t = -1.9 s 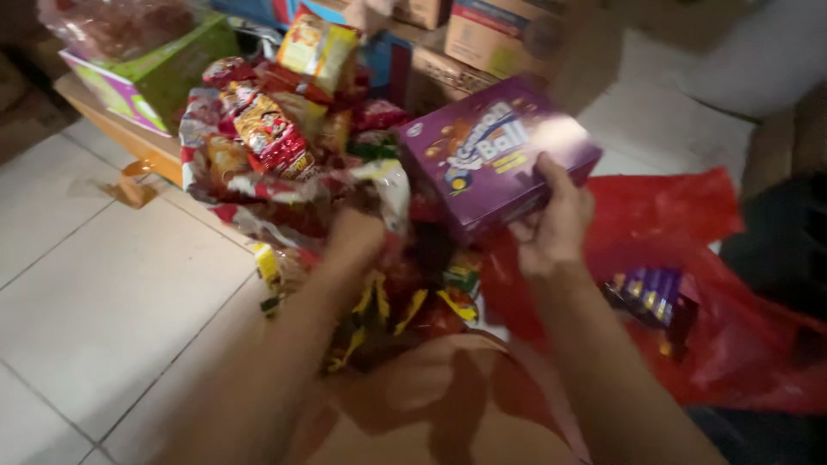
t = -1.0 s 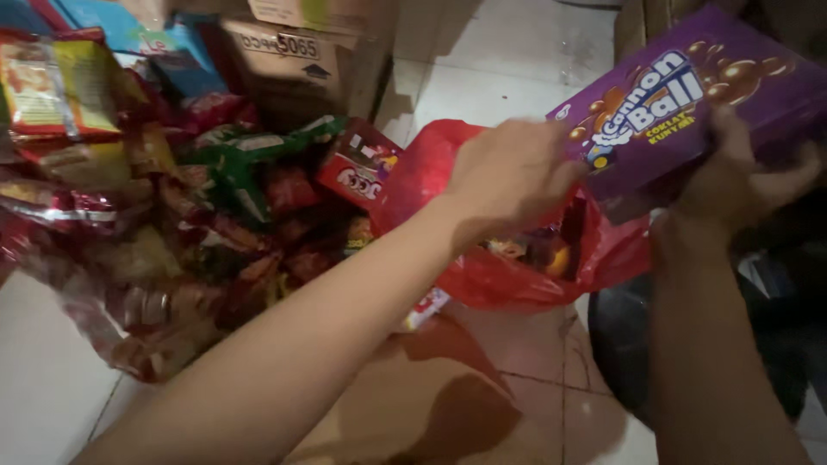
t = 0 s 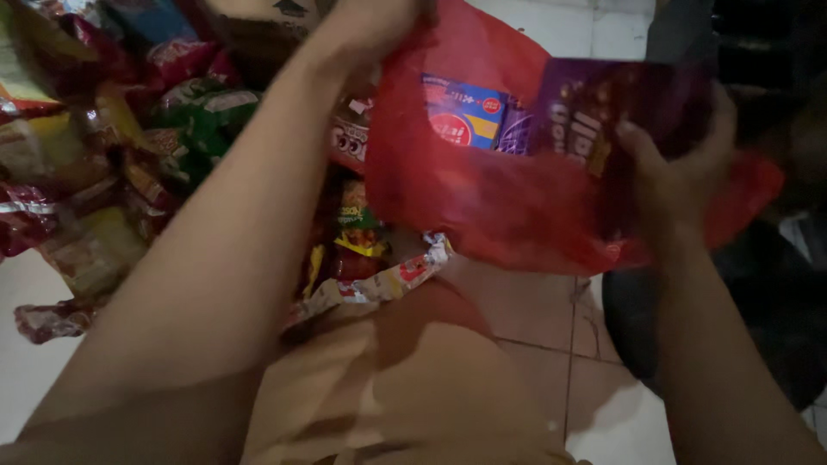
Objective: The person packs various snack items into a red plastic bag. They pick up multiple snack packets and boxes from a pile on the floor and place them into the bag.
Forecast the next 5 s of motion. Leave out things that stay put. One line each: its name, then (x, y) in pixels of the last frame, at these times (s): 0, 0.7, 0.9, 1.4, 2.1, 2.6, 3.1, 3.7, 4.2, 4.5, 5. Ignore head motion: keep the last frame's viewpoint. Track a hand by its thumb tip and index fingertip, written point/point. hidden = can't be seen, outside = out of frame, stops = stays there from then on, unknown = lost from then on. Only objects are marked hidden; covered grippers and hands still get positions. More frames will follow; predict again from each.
purple Cannon Ball box: (620, 136) (458, 137) hidden hidden hidden hidden hidden (477, 136) stops
red and brown snack box: (351, 136) (351, 136) (351, 136) (351, 136) (370, 139) (383, 148) (343, 156) (150, 94) outside (667, 113) (544, 219)
left hand: outside/(432, 18) (421, 60)/outside (376, 66)/outside (283, 129)/(271, 121) (365, 139)/(331, 119) (395, 173)/(363, 136) (354, 176)/(307, 175) (219, 168)/(215, 154) (425, 95)/(404, 56) (529, 233)/(544, 177) (486, 297)/(494, 278)
right hand: (625, 133)/(710, 81) (487, 127)/(504, 137) (528, 73)/(544, 77) (282, 58)/(276, 50) (345, 216)/(358, 195) (337, 232)/(345, 229) (344, 234)/(347, 247) (256, 161)/(289, 131) (603, 53)/(632, 30) (667, 160)/(727, 151) (610, 237)/(608, 178)

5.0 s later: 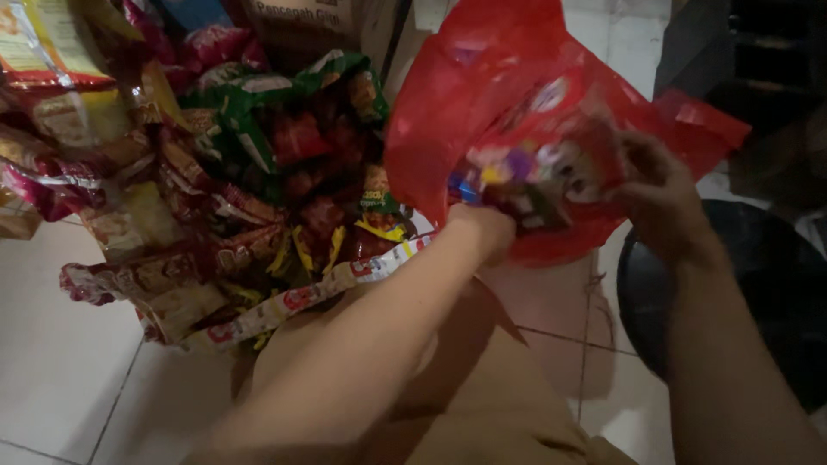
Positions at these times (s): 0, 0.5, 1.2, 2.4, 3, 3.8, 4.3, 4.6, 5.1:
red plastic bag: (517, 149) (531, 146) (415, 87) stops
red and brown snack box: (549, 174) (561, 174) (662, 128) (645, 133) (604, 111) stops
pack of purple and yellow bars: hidden hidden (566, 100) (568, 135) (574, 118) (497, 126) stops
left hand: (491, 257)/(499, 241) (534, 226)/(518, 205) (567, 181)/(569, 169) (562, 189)/(531, 116) (531, 180)/(517, 155) outside outside outside outside
right hand: (612, 191)/(611, 137) (617, 174)/(608, 143) (722, 118)/(726, 132) (625, 151)/(675, 128) (537, 124)/(545, 102) outside outside outside outside

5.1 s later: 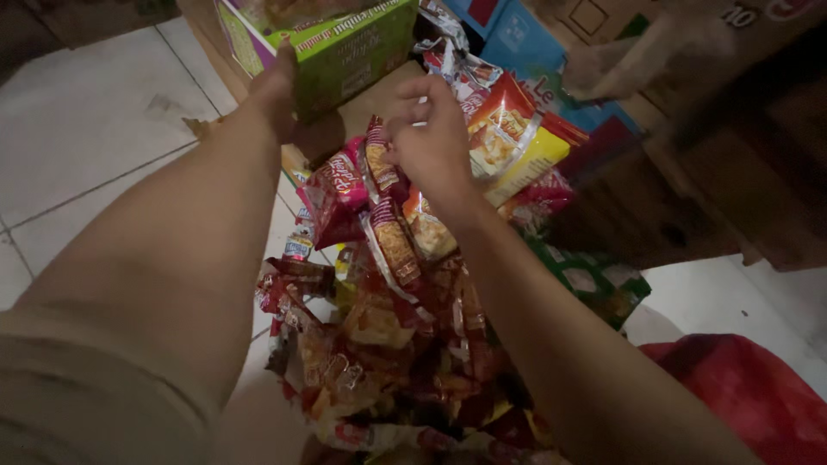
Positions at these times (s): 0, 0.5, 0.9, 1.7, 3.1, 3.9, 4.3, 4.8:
green and purple Bonita box: (323, 45) (347, 62) (338, 66) (335, 53) (226, 103) (585, 325) outside hidden
clear bag of brown snack sticks: (310, 10) (332, 31) (329, 25) (324, 15) (176, 41) (555, 184) outside outside
left hand: (282, 41)/(302, 61) (309, 70)/(316, 90) (302, 74)/(286, 74) (273, 34)/(278, 26) (144, 123)/(195, 127) (469, 320)/(473, 297) outside outside
right hand: (398, 127)/(402, 91) (381, 128)/(386, 102) (351, 112)/(357, 89) (301, 57)/(315, 70) (309, 119)/(299, 98) (677, 444)/(669, 362) outside unknown

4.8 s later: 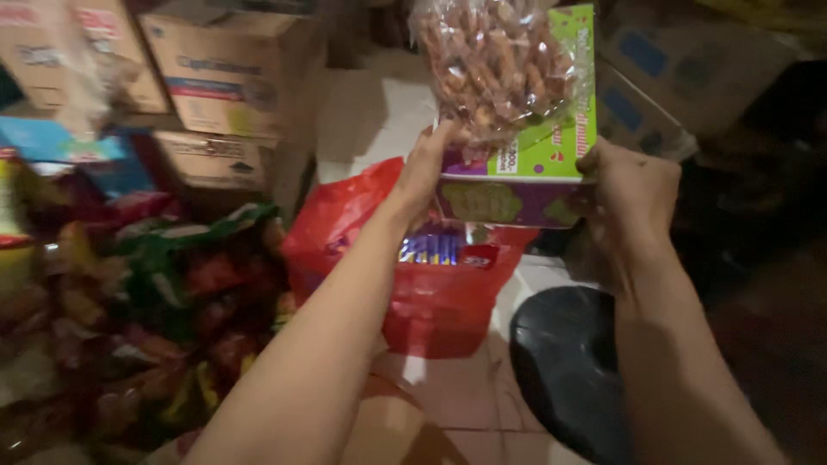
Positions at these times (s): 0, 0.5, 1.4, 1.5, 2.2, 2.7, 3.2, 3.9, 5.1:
red plastic bag: (413, 271) (413, 271) (413, 271) (413, 271) (413, 271) (413, 271) (403, 269) (385, 264) (407, 250)
green and purple Bonita box: (517, 129) (429, 188) (409, 216) (408, 218) (396, 221) (393, 213) (393, 213) (393, 213) (427, 240)
clear bag of brown snack sticks: (498, 65) (413, 143) (374, 205) (368, 214) (323, 233) (337, 228) (363, 211) (406, 226) hidden
left hand: (451, 123)/(467, 135) (387, 172)/(398, 189) (380, 240)/(378, 249) (371, 244)/(375, 245) (321, 238)/(291, 229) (314, 222)/(332, 225) (295, 233)/(284, 227) (295, 169)/(301, 173) unknown
right hand: (583, 146)/(576, 154) (477, 218)/(472, 227) (469, 231)/(468, 246) (449, 232)/(453, 241) (436, 210)/(442, 197) (314, 237)/(358, 206) (370, 196)/(357, 210) (389, 194)/(383, 212) (464, 194)/(477, 195)

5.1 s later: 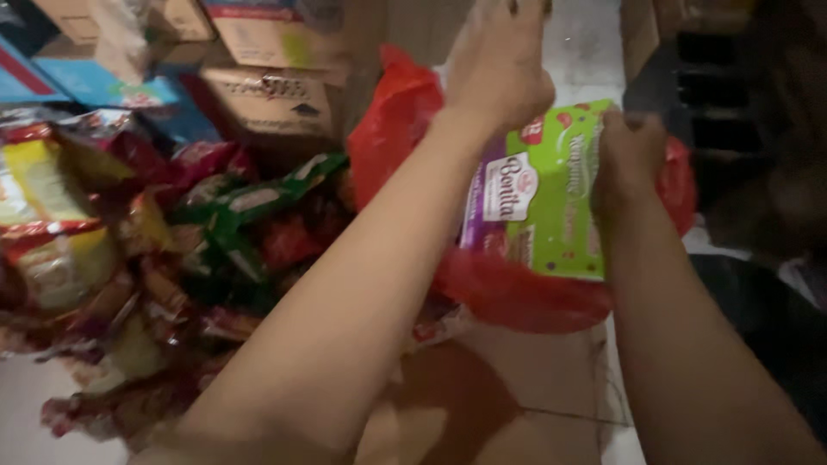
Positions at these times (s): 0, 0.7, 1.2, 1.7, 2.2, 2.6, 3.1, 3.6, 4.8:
red plastic bag: (517, 220) (517, 220) (517, 183) (493, 219) stops
green and purple Bonita box: (536, 191) (557, 215) (544, 201) (545, 178) (519, 180) (525, 185) (517, 184) (513, 177) (525, 175)
right hand: (604, 122)/(625, 122) (620, 129)/(595, 148) (725, 66)/(710, 63) (617, 159)/(594, 189) (568, 175)/(548, 185) (573, 180)/(555, 185) (581, 209)/(555, 208) (576, 239)/(558, 238) (594, 229)/(575, 224)

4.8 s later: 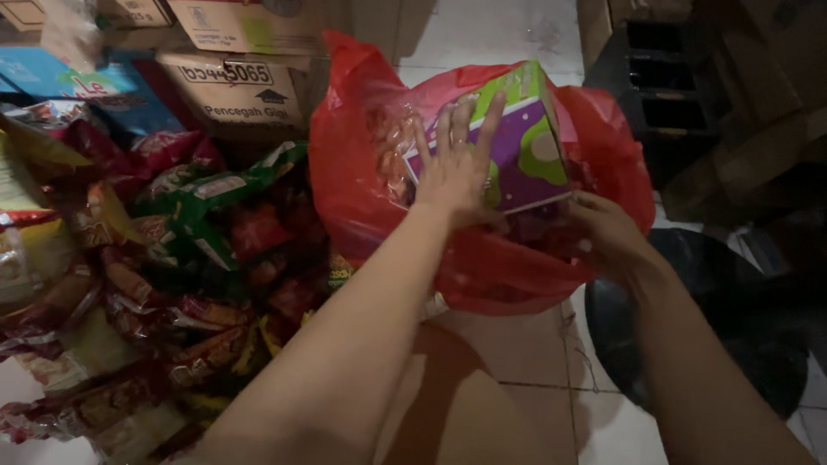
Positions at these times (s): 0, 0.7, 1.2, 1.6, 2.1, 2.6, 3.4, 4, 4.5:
red plastic bag: (478, 191) (478, 191) (478, 191) (478, 191) (478, 191) (478, 191) (478, 191) (456, 222) (443, 252)
green and purple Bonita box: (498, 145) (492, 153) (507, 169) (496, 135) (508, 136) (494, 165) (465, 148) stops
pack of purple and yellow bars: (543, 226) (677, 194) (518, 137) (471, 151) (470, 151) (494, 157) (478, 151) stops
left hand: (510, 221)/(496, 93) (458, 204)/(493, 146) (459, 190)/(451, 171) (474, 153)/(455, 145) (473, 158)/(453, 150) (496, 170)/(452, 143) (382, 195)/(283, 220) (354, 187)/(309, 183) (328, 195)/(298, 200)
right hand: (565, 198)/(547, 196) (753, 178)/(731, 192) (577, 144)/(575, 160) (553, 138)/(555, 148) (524, 156)/(540, 150) (532, 193)/(523, 194) (542, 206)/(547, 200) (570, 223)/(583, 208) (521, 202)/(555, 170)

